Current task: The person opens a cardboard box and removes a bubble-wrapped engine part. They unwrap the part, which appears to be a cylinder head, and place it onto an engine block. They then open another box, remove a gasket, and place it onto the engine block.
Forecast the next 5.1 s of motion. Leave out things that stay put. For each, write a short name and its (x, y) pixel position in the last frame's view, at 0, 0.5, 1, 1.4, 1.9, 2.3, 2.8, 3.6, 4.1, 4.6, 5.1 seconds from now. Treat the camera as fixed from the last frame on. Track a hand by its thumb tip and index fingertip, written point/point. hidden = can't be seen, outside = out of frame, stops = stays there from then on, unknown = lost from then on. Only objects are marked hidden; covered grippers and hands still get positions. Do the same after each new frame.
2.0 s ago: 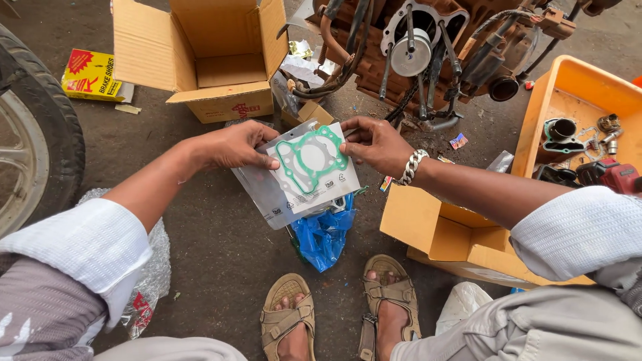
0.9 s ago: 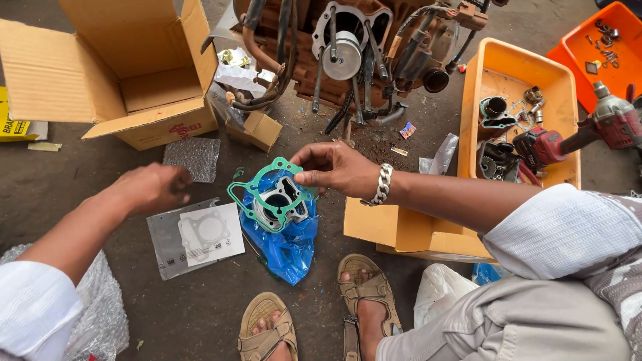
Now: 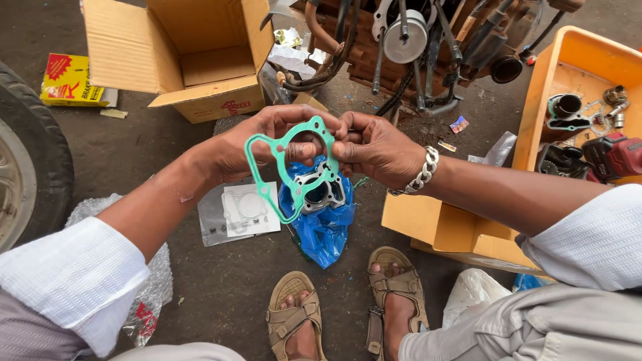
green-blue cylinder base gasket: (291, 166) (279, 152) (327, 137) (318, 146) (367, 185) (498, 108) (450, 92) (449, 93) (442, 92) stops
left hand: (311, 155)/(336, 129) (309, 137)/(321, 128) (287, 127)/(297, 125) (284, 126)/(296, 125) (309, 128)/(313, 109) (345, 88)/(348, 96) (388, 90)/(387, 91) (389, 90)/(381, 92) (380, 90)/(374, 89) (372, 107)/(380, 95) (383, 76)/(386, 71)
right hand: (340, 146)/(342, 138) (334, 145)/(333, 147) (354, 133)/(345, 139) (355, 141)/(349, 139) (411, 187)/(401, 177) (539, 116)/(533, 115) (507, 104)/(504, 85) (511, 90)/(513, 62) (487, 93)/(494, 66) (482, 95)/(508, 48) (480, 94)/(495, 63)

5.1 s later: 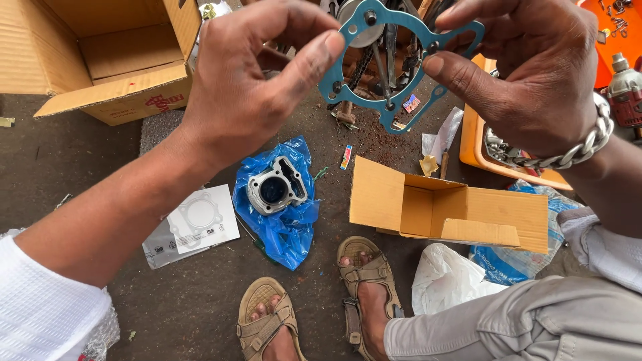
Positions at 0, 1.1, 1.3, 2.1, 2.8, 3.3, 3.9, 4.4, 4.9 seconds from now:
green-blue cylinder base gasket: (396, 62) (394, 63) (390, 63) (382, 68) (391, 60) (381, 52) (365, 38) (363, 41) (388, 58)
left hand: (332, 49)/(335, 43) (356, 15)/(353, 22) (351, 19)/(348, 20) (347, 18)/(343, 22) (323, 86)/(323, 81) (315, 77)/(312, 85) (313, 74)/(314, 76) (313, 69)/(313, 67) (378, 113)/(376, 98)
right hand: (440, 66)/(454, 30) (443, 28)/(434, 14) (399, 16)/(394, 3) (380, 10)/(386, 7) (343, 198)/(352, 187) (332, 150)/(345, 138) (342, 86)/(360, 77) (344, 85)/(367, 83) (417, 104)/(444, 85)

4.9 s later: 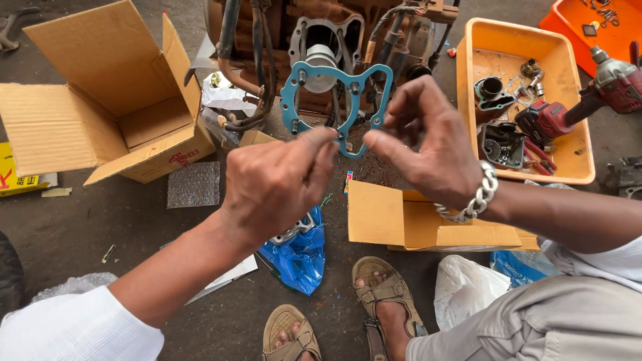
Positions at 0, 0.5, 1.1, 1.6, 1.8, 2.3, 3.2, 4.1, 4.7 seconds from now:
green-blue cylinder base gasket: (335, 105) (333, 105) (330, 101) (328, 108) (326, 110) (325, 109) (329, 81) (307, 81) (316, 87)
silver engine piston: (319, 70) (319, 70) (319, 70) (319, 70) (319, 70) (319, 70) (319, 70) (319, 70) (294, 99)
left hand: (334, 151)/(330, 139) (331, 141)/(329, 131) (326, 132)/(322, 126) (281, 83)/(288, 71) (286, 85)/(292, 77) (281, 100)/(286, 89) (286, 96)/(287, 90) (335, 137)/(316, 139) (331, 130)/(323, 114)
right hand: (370, 136)/(391, 116) (346, 145)/(348, 137) (343, 130)/(344, 130) (363, 89)/(360, 80) (358, 89)/(357, 81) (360, 87)/(359, 58) (389, 55)/(359, 84) (350, 67)/(342, 68) (345, 73)/(345, 68)

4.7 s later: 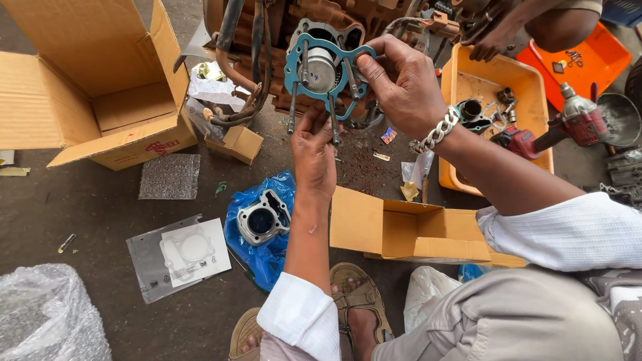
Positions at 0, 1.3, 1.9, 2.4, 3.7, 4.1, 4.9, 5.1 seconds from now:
green-blue cylinder base gasket: (327, 72) (336, 64) stops
dark timing chain: hidden hidden hidden (370, 77) (385, 75) (350, 136) (340, 142) (341, 142)
silver engine piston: (318, 73) (316, 72) (314, 72) (305, 73) (308, 61) (306, 67) stops
left hand: (334, 119)/(327, 103) (349, 107)/(324, 90) (351, 113)/(333, 92) (338, 109)/(323, 91) (321, 78)/(325, 72) (322, 78)/(325, 74) (318, 81)/(312, 75) (313, 82)/(305, 76)
right hand: (359, 61)/(358, 57) (353, 107)/(360, 98) (381, 100)/(350, 85) (389, 64)/(383, 53) (421, 72)/(414, 33) (373, 139)/(378, 125) (351, 132)/(345, 122) (346, 129)/(342, 127)

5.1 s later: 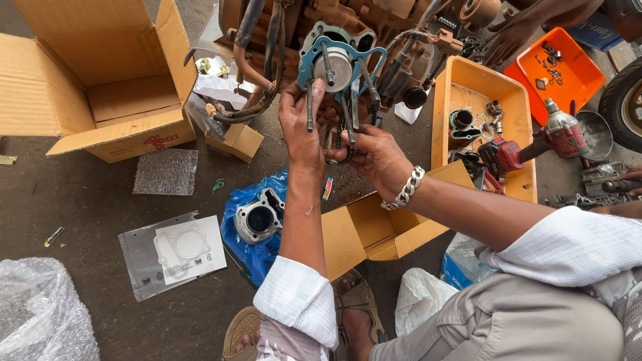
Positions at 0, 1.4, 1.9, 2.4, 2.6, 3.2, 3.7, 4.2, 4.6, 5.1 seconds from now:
green-blue cylinder base gasket: (341, 68) (341, 67) (343, 67) (341, 68) (344, 70) (334, 68) (334, 64) (332, 59) stops
dark timing chain: (343, 145) (339, 138) (342, 130) (333, 124) stops
left hand: (318, 87)/(309, 80) (327, 85)/(306, 71) (330, 83)/(307, 70) (324, 81)/(306, 72) (321, 86)/(303, 74) (316, 84)/(302, 77) (313, 87)/(302, 78) (305, 85)/(292, 70) stops
right hand: (347, 134)/(342, 132) (342, 130)/(338, 123) (338, 136)/(337, 121) (338, 142)/(346, 126) (375, 145)/(375, 139) (362, 50)/(361, 44) (326, 39)/(326, 29) (328, 31)/(329, 18) (354, 45)/(353, 32) (356, 43)/(356, 31)

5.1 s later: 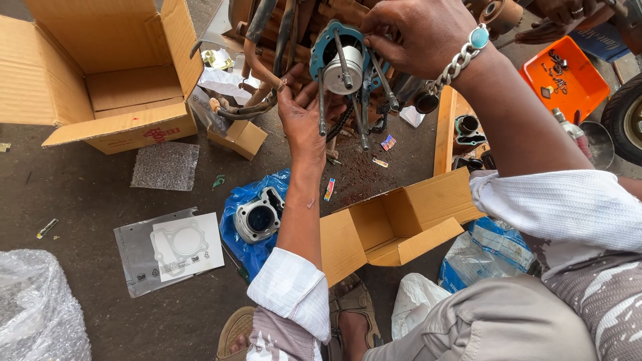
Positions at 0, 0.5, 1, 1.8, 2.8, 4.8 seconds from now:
green-blue cylinder base gasket: (347, 56) (352, 53) (346, 46) (341, 47) (329, 46) (339, 49)
left hand: (328, 88)/(300, 66) (344, 91)/(293, 67) (359, 117)/(347, 108) (334, 85)/(332, 86) (313, 73)/(307, 75) (288, 99)/(278, 94)
right hand: (371, 41)/(371, 29) (388, 70)/(379, 32) (388, 75)/(377, 29) (370, 39)/(374, 32) (343, 25)/(343, 18) unknown

